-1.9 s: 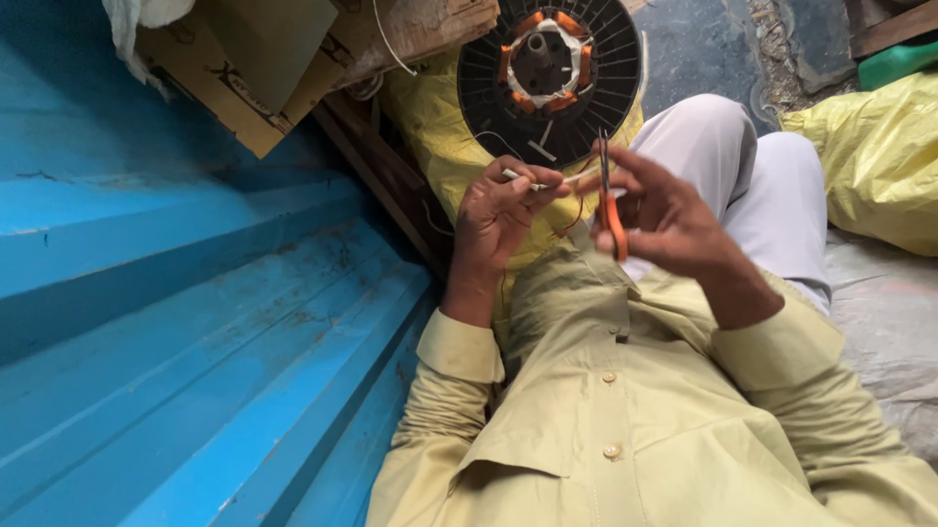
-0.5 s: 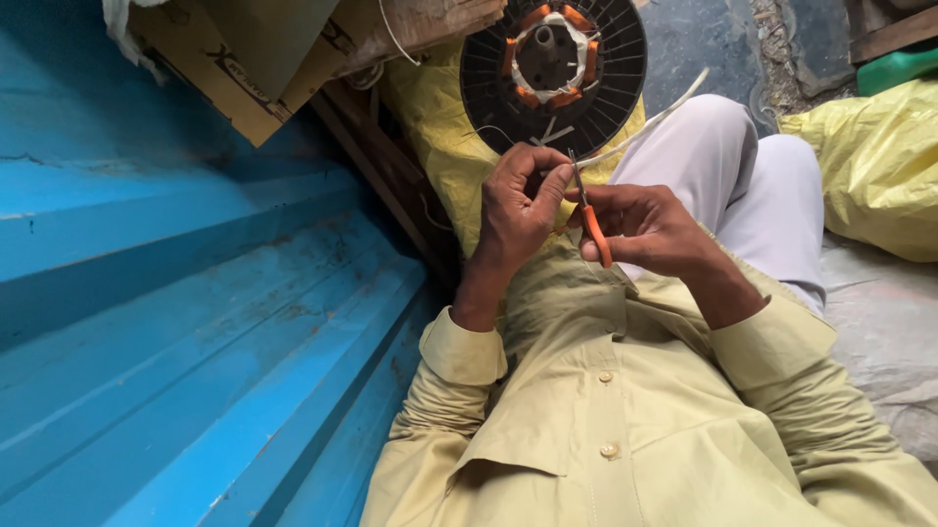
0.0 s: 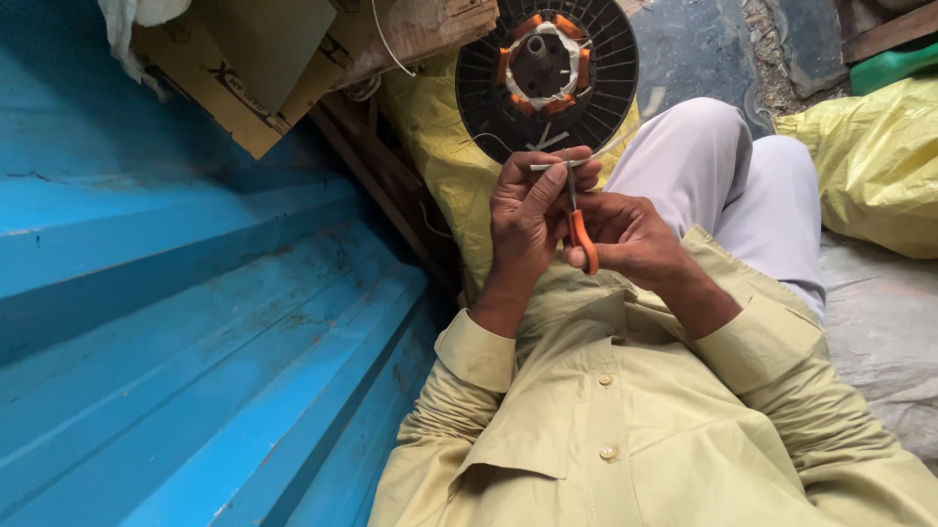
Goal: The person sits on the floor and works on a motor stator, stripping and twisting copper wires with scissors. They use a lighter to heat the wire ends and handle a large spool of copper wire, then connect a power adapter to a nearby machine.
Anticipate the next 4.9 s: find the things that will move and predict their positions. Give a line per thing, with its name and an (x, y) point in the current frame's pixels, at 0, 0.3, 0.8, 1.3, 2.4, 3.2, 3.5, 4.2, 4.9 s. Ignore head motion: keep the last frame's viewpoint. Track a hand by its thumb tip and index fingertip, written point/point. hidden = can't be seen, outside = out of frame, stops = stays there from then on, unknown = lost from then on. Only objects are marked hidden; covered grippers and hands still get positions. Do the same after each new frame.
orange-handled scissors: (577, 222) (587, 213) (592, 225) (592, 230) hidden (622, 101) stops
long white insulation sleeve: (619, 135) (650, 119) (678, 96) (688, 102) (611, 128) stops
thin red wire: (573, 212) (573, 212) (573, 212) (573, 212) (573, 212) (573, 212) (559, 206) (651, 202) (689, 222)
thin black wire: hidden hidden hidden hidden (496, 233) (537, 195) (529, 198) (515, 237) (524, 249)
left hand: (555, 170)/(555, 161) (558, 170)/(562, 164) (556, 184)/(561, 179) (562, 190)/(563, 190) (497, 149)/(489, 131) (502, 220)/(498, 218) (502, 222)/(498, 217) (618, 196)/(614, 188) (614, 198)/(606, 194)
right hand: (577, 254)/(557, 203) (599, 246)/(574, 217) (610, 256)/(577, 226) (605, 262)/(577, 230) (608, 102)/(613, 89) (586, 182)/(587, 162) (581, 160)/(585, 150) (634, 188)/(626, 182) (626, 193)/(622, 189)

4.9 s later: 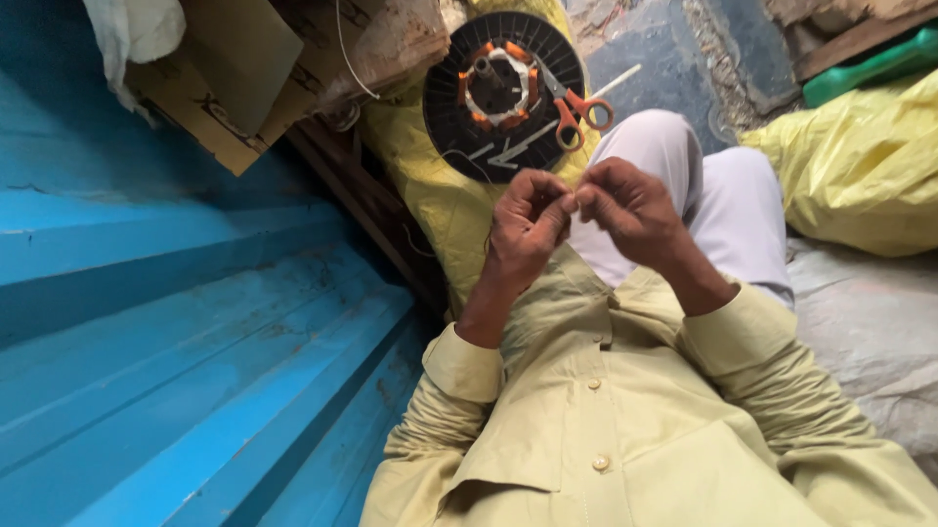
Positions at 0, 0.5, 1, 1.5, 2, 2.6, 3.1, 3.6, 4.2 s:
thin red wire: (575, 198) (683, 170) (539, 198) (594, 224) (604, 207) (547, 320) (590, 261) (591, 229) (600, 222)
thin black wire: (486, 252) (490, 260) hidden hidden hidden hidden (588, 223) hidden hidden
left hand: (574, 201)/(567, 197) (473, 181)/(474, 177) (527, 178)/(534, 182) (578, 227)/(571, 222) (536, 191)/(534, 184) (441, 159)/(472, 163) (580, 223)/(585, 208) (568, 212)/(568, 205) (585, 223)/(587, 225)
right hand: (586, 195)/(583, 192) (737, 139)/(738, 155) (570, 271)/(581, 267) (608, 226)/(612, 213) (645, 205)/(644, 207) (573, 250)/(567, 256) (616, 229)/(611, 228) (615, 224)/(615, 215) (603, 222)/(609, 220)

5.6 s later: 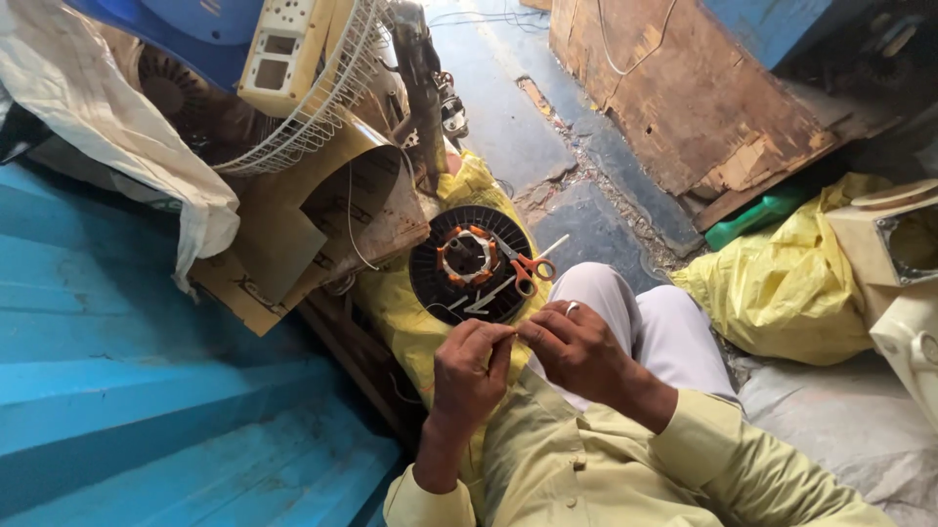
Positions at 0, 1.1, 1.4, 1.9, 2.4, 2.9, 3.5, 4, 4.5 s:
thin red wire: (516, 329) (440, 468) (428, 491) (470, 414) hidden hidden hidden (476, 378) (533, 349)
thin black wire: hidden hidden hidden (479, 481) (523, 391) (475, 415) hidden hidden (495, 349)
left hand: (508, 335)/(507, 329) (473, 428)/(473, 425) (479, 437)/(480, 433) (464, 415)/(461, 411) (488, 408)/(491, 405) (474, 412)/(471, 406) (421, 411)/(420, 406) (449, 397)/(446, 391) (492, 357)/(485, 358)
right hand: (531, 338)/(522, 326) (491, 406)/(488, 401) (498, 406)/(498, 405) (515, 372)/(509, 374) (559, 366)/(546, 365) (475, 429)/(476, 435) (484, 424)/(480, 422) (500, 398)/(502, 402) (533, 417)/(520, 378)

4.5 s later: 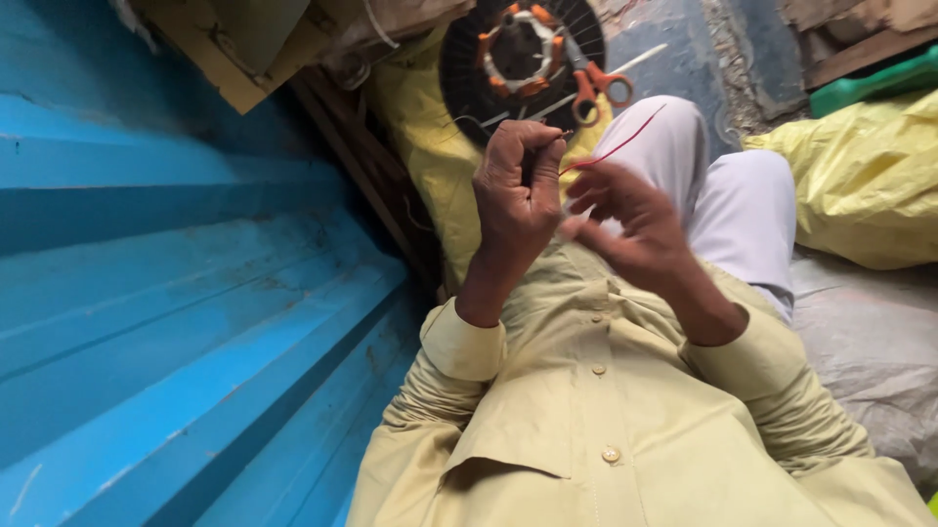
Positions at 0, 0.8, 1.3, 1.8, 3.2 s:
thin red wire: (613, 149) (782, 196) (681, 200) (638, 170) (597, 145)
thin black wire: (566, 135) (804, 105) hidden hidden hidden
left hand: (557, 144)/(549, 142) (775, 86)/(788, 84) (700, 79)/(709, 67) (643, 127)/(638, 116) (595, 143)/(594, 140)
right hand: (575, 229)/(576, 183) (891, 131)/(916, 121) (750, 163)/(732, 160) (668, 153)/(654, 151) (610, 146)/(605, 141)

